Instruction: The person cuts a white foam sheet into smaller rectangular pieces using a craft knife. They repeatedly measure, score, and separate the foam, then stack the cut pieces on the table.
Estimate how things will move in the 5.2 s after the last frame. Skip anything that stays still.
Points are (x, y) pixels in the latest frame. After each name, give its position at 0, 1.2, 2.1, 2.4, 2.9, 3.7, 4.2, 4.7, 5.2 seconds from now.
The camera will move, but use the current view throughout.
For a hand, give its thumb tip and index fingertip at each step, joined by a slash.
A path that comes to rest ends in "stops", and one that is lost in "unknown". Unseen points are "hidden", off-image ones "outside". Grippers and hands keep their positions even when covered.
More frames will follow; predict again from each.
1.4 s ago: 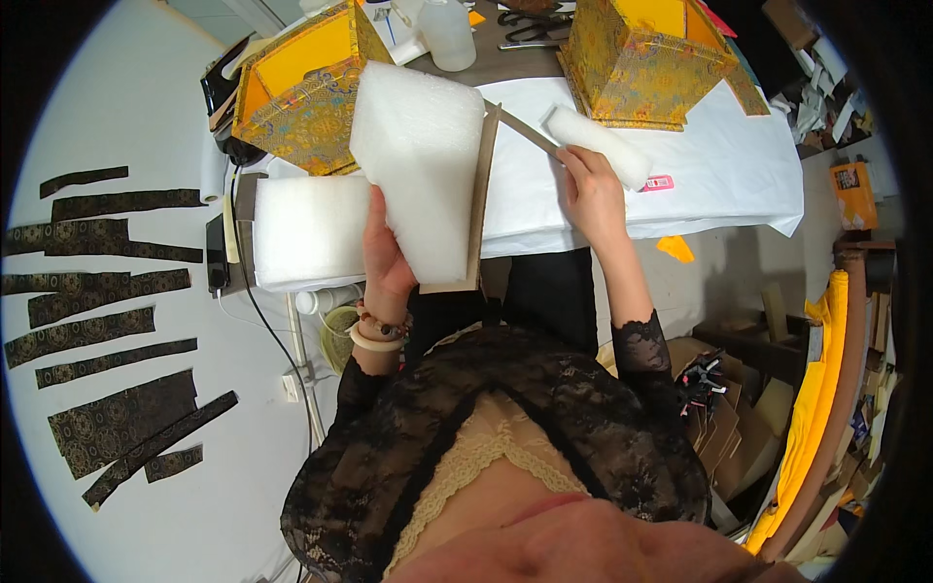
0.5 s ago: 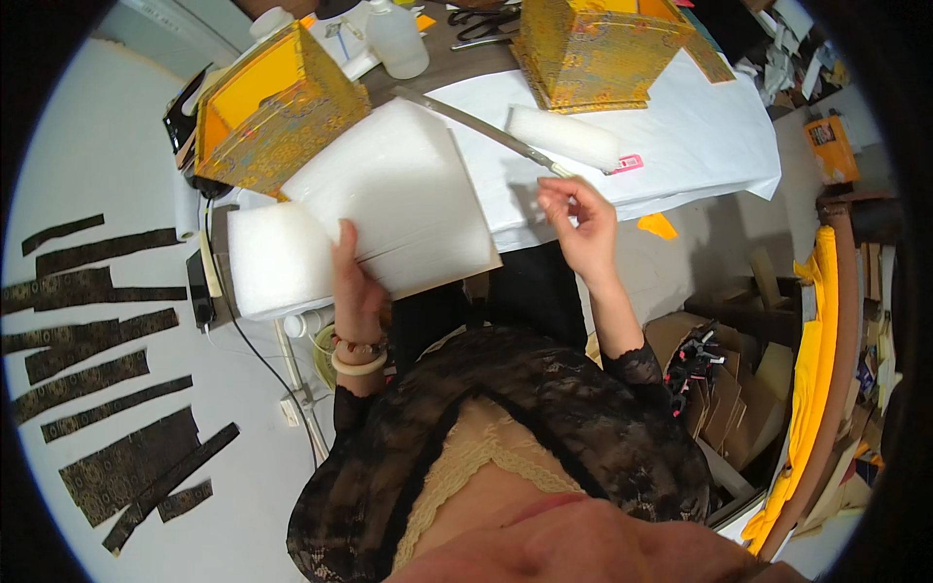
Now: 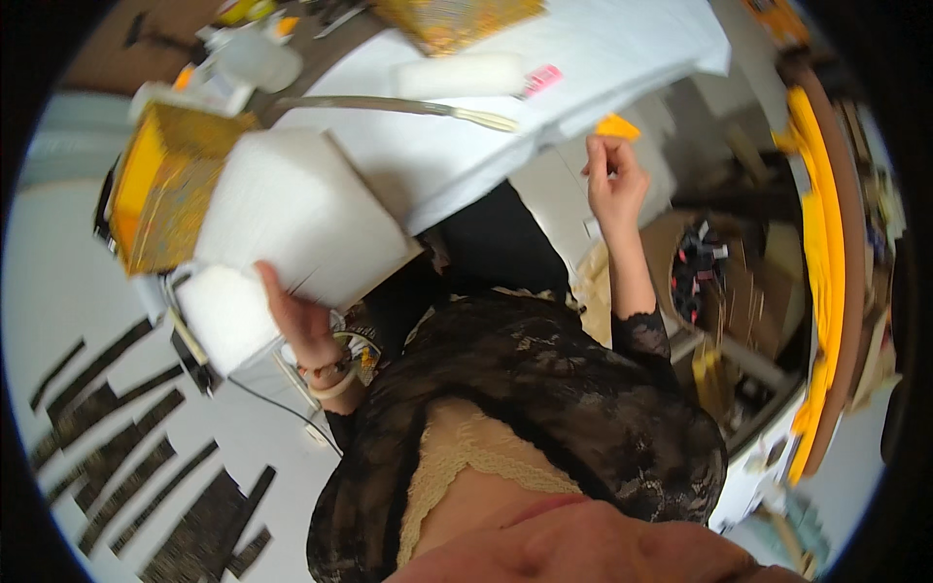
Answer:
white foam-covered tapered box with cardboard base: (299, 219) (272, 244) (311, 210) (352, 203) (334, 189) (331, 169) (324, 175) (282, 222) (264, 272)
left hand: (256, 265)/(277, 236) (230, 304)/(241, 264) (263, 260)/(279, 224) (299, 237)/(325, 199) (288, 225)/(286, 197) (282, 194)/(292, 170) (274, 208)/(296, 180) (254, 249)/(279, 190) unknown
right hand: (590, 142)/(588, 142) (643, 201)/(644, 187) (554, 248)/(550, 244) (553, 191)/(553, 178) (430, 147)/(403, 118) (381, 71)/(362, 60) (420, 105)/(408, 118) (333, 310)/(334, 150) (325, 337)/(304, 204)

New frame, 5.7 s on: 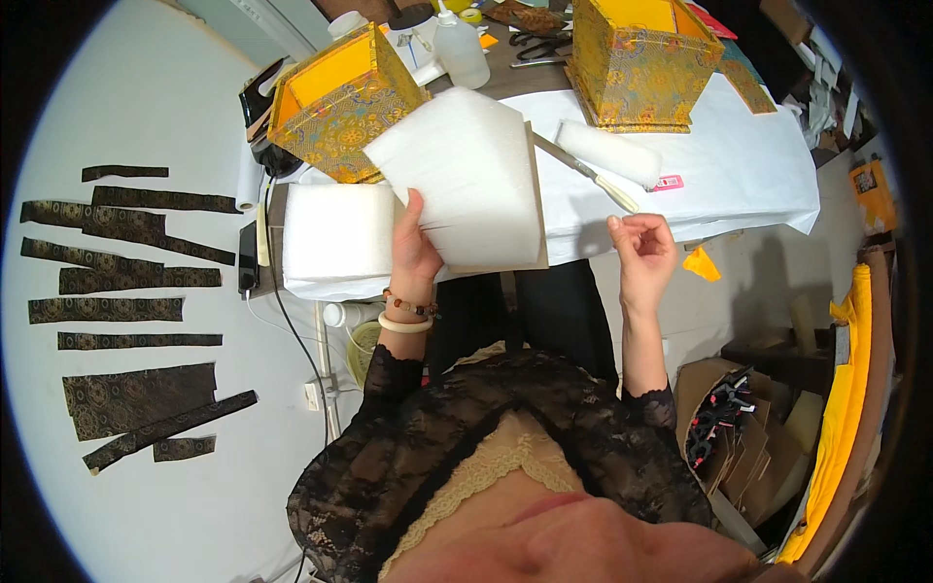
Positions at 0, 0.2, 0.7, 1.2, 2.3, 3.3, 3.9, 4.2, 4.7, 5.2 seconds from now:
white foam-covered tapered box with cardboard base: (464, 181) (470, 183) (489, 185) (453, 187) (437, 138) (336, 225) (296, 302) (313, 297) (349, 268) (388, 235)
left hand: (410, 187)/(435, 174) (422, 188)/(432, 172) (475, 241)/(398, 184) (426, 236)/(376, 202) (408, 151)/(415, 142) (307, 270)/(317, 239) (288, 340)/(280, 327) (298, 341)/(295, 330) (323, 311)/(323, 295) (360, 277)/(356, 257)
right hand: (614, 220)/(623, 220) (627, 246)/(633, 240) (644, 297)/(647, 293) (654, 289)/(660, 276) (650, 378)/(652, 379) (654, 283)/(651, 288) (562, 265)/(562, 261) (554, 250)/(552, 247) (554, 248)/(556, 244) (561, 228)/(569, 232)

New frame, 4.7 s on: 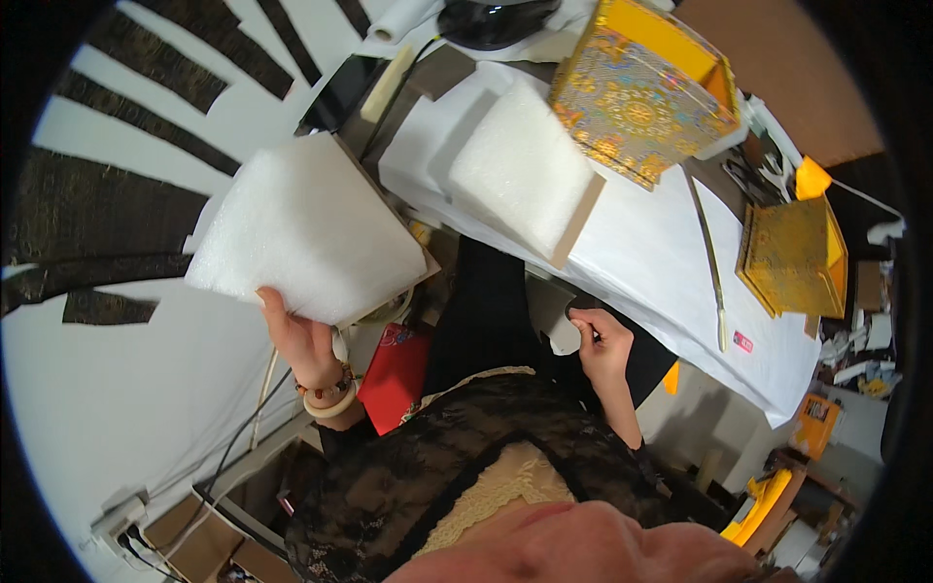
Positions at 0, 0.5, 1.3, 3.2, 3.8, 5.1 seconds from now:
white foam-covered tapered box with cardboard base: (309, 233) (379, 219) (306, 214) (327, 215) (355, 209) (334, 191)
white foam-covered tapered box with cardboard base: (525, 168) (525, 168) (525, 168) (525, 168) (519, 161) (484, 175)
left hand: (254, 290)/(264, 255) (316, 276)/(323, 231) (246, 285)/(264, 244) (267, 268)/(286, 234) (306, 258)/(345, 208) (308, 240)/(346, 193)
right hand: (571, 316)/(575, 312) (595, 308)/(599, 315) (463, 174)/(454, 113) (561, 259)/(571, 250) (590, 201)/(608, 171) (521, 214)/(555, 166)

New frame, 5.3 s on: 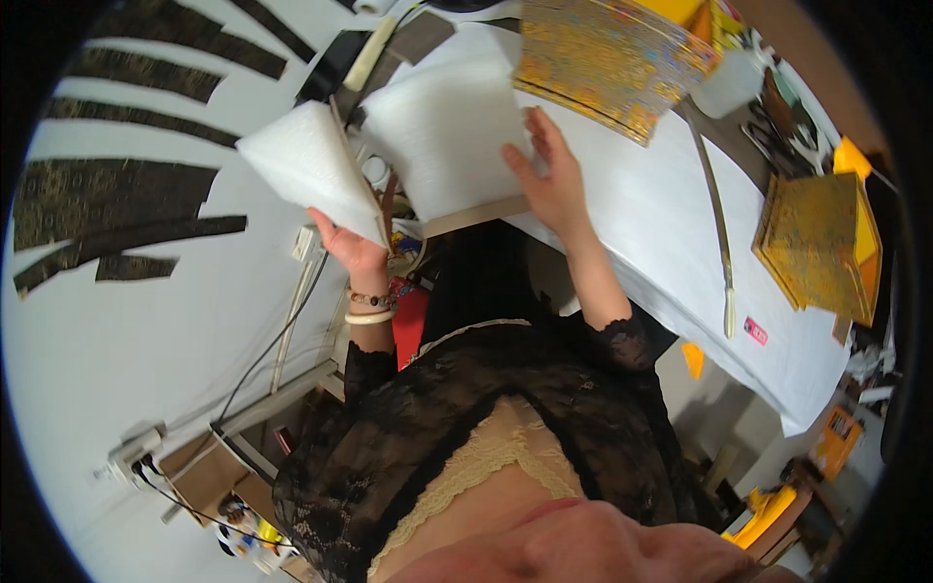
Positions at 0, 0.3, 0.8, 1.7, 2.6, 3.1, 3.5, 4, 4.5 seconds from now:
white foam-covered tapered box with cardboard base: (318, 168) (324, 167) (306, 156) (700, 227) (688, 226) stops
white foam-covered tapered box with cardboard base: (449, 146) (464, 146) (460, 125) (458, 122) (441, 115) (442, 117) (443, 117) (446, 117) (486, 129)
left hand: (303, 211)/(337, 167) (311, 202)/(349, 156) (297, 187)/(335, 143) (670, 217)/(646, 147) (397, 111)/(386, 94) (403, 108)/(389, 94) (404, 109)/(387, 92) (360, 145)/(372, 133) (446, 179)/(410, 155)
right hand: (502, 150)/(534, 111) (511, 133)/(532, 104) (529, 116)/(539, 94) (753, 305)/(752, 290) (474, 138)/(518, 97) (479, 134)/(519, 96) (480, 136)/(518, 97) (487, 132)/(520, 96) (508, 117)/(529, 88)

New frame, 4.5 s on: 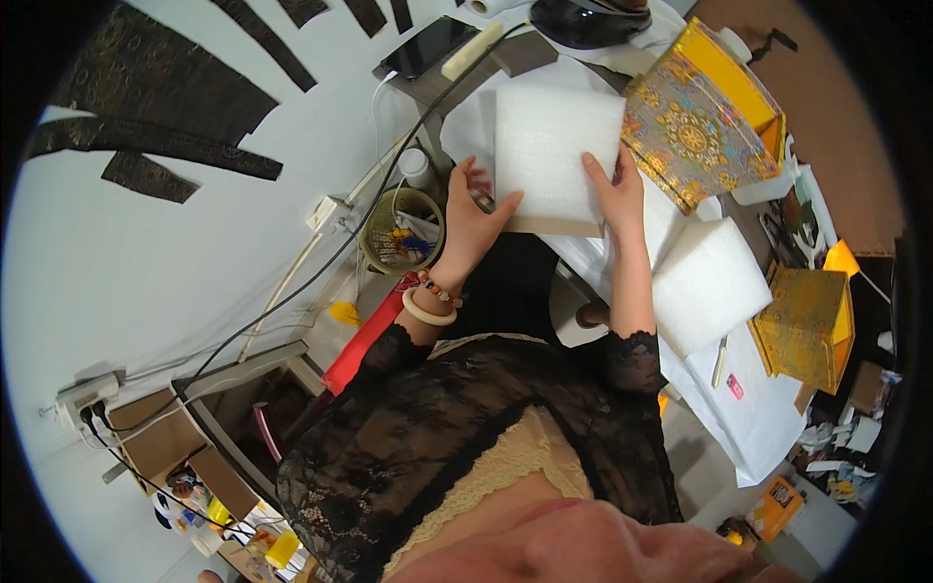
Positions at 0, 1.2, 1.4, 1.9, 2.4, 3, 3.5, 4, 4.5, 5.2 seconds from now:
white foam-covered tapered box with cardboard base: (707, 283) (707, 283) (707, 283) (707, 283) (682, 276) (666, 244) (685, 295) (658, 267) (671, 260) (716, 268)
tapered white foam sheet: hidden hidden hidden hidden hidden hidden (716, 335) (729, 343) (745, 377) (542, 275)
left hand: (511, 191)/(480, 157) (458, 112)/(489, 104) (475, 112)/(499, 98) (489, 111)/(478, 83) (679, 236)/(666, 218) (660, 213)/(658, 217) (671, 254)/(667, 210) (660, 234)/(650, 207) (663, 225)/(661, 201) (521, 318)/(531, 315)
right hand: (584, 155)/(603, 134) (600, 151)/(607, 132) (598, 148)/(605, 129) (634, 200)/(646, 182) (733, 331)/(722, 310) (742, 362)/(740, 338) (744, 328)/(756, 320) (760, 349)/(767, 339) (760, 418)/(769, 411) (590, 323)/(606, 321)

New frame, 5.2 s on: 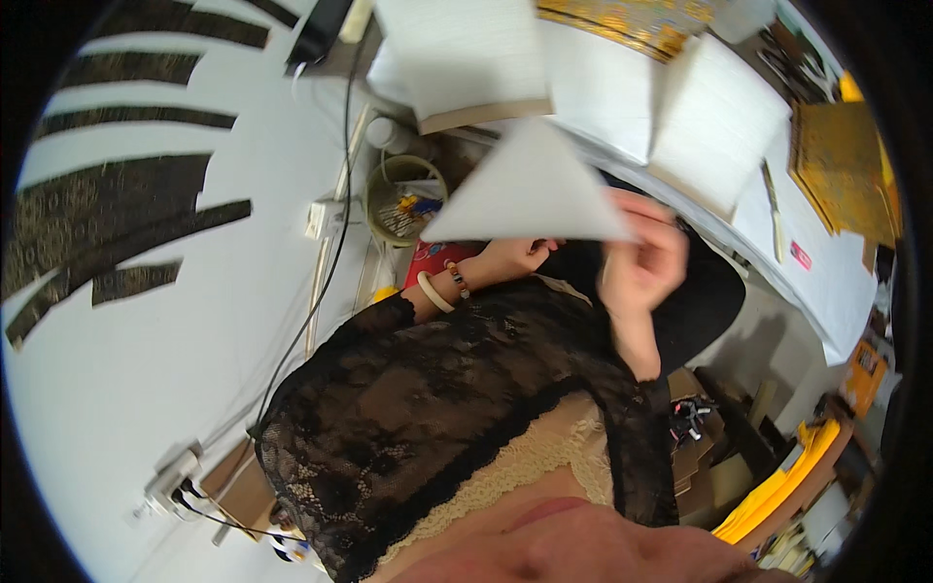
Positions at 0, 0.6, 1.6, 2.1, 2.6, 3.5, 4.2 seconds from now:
left hand: (544, 243)/(554, 236) (522, 241)/(528, 228) (665, 274)/(664, 274) (645, 303)/(643, 301) (624, 319)/(628, 314) (593, 157)/(588, 153) (547, 106)/(544, 102)
right hand: (609, 228)/(626, 220) (542, 213)/(539, 207) (729, 459)/(720, 442) (715, 440)/(708, 434) (742, 394)/(734, 394) (700, 395)/(698, 387) (656, 388)/(653, 384)

